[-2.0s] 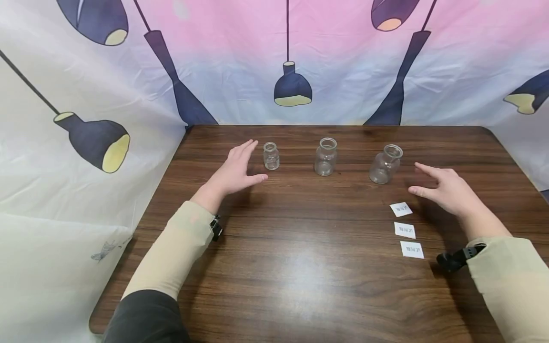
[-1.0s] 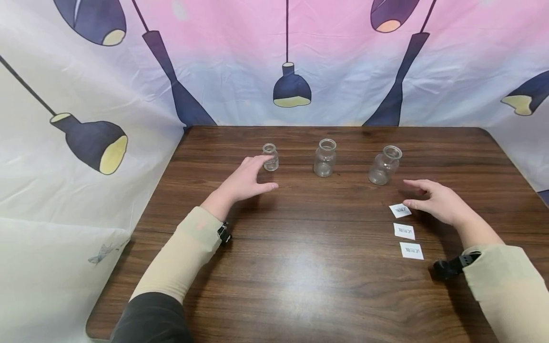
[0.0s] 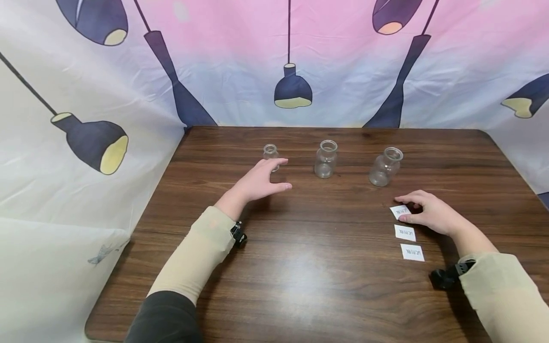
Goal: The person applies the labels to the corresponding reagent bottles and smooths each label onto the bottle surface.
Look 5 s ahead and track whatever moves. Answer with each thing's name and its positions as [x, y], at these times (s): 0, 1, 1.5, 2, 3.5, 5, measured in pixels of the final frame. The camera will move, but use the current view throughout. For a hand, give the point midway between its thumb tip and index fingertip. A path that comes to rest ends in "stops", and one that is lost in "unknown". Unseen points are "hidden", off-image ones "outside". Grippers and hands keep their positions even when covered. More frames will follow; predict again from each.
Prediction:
white printed adhesive label: [401, 212] [396, 208] [381, 200] [360, 197] [325, 186] [315, 184]
left hand: [283, 172] [292, 179] [298, 182] [307, 184] [312, 190] [308, 187]
right hand: [392, 209] [387, 208] [372, 201] [350, 196] [316, 187] [311, 187]

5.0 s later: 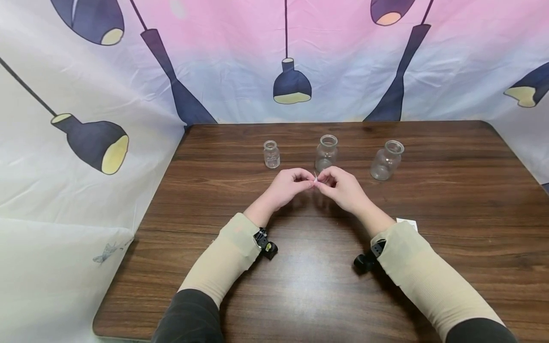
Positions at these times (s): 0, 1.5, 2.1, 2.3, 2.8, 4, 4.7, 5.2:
white label backing paper: hidden hidden hidden hidden [309, 177] [291, 178] [269, 184] [259, 188]
left hand: [308, 182] [305, 181] [306, 183] [305, 184] [299, 184] [278, 183] [253, 190] [245, 194]

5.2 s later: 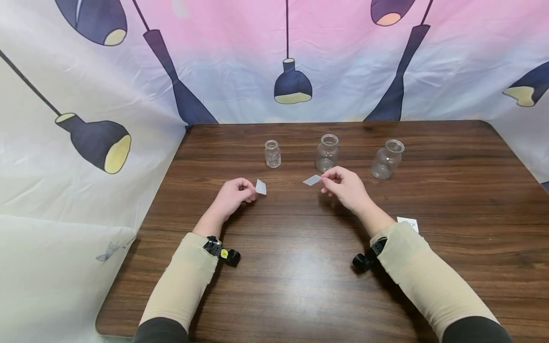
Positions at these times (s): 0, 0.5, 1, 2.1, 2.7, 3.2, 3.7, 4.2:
white printed adhesive label: [312, 180] [312, 180] [311, 179] [297, 179] [287, 179] [288, 178] [283, 177] [279, 176]
white label backing paper: [261, 188] [252, 193] [250, 194] hidden hidden hidden hidden hidden
left hand: [246, 193] [238, 194] [234, 186] [271, 181] [274, 181] [277, 182] [272, 180] [268, 179]
right hand: [315, 180] [315, 180] [315, 179] [299, 178] [287, 177] [289, 177] [284, 176] [280, 176]

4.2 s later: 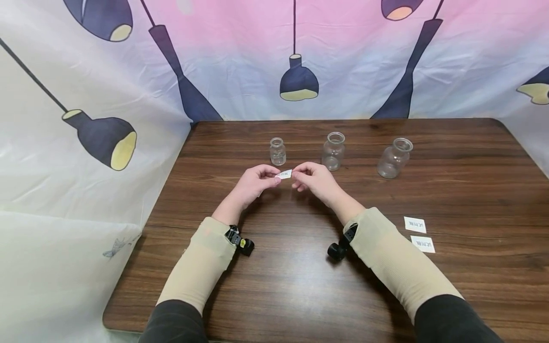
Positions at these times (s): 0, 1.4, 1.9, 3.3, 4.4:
white printed adhesive label: [284, 174] [280, 173] [277, 171] [276, 162] [278, 159]
left hand: [274, 177] [268, 174] [264, 170] [264, 159] [264, 158]
right hand: [285, 174] [281, 173] [278, 171] [277, 160] [278, 159]

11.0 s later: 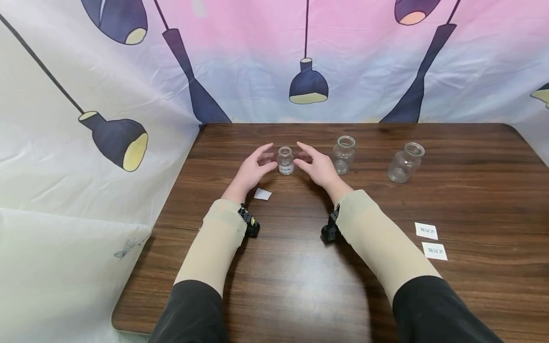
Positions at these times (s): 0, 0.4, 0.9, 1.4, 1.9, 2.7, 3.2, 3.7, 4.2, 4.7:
left hand: [267, 152] [266, 146] [264, 137] [269, 140] [274, 149] [292, 160] [302, 169] [307, 170] stops
right hand: [289, 151] [290, 146] [290, 142] [292, 150] [305, 156] [327, 164] [341, 171] [354, 177] [367, 178] [383, 184]

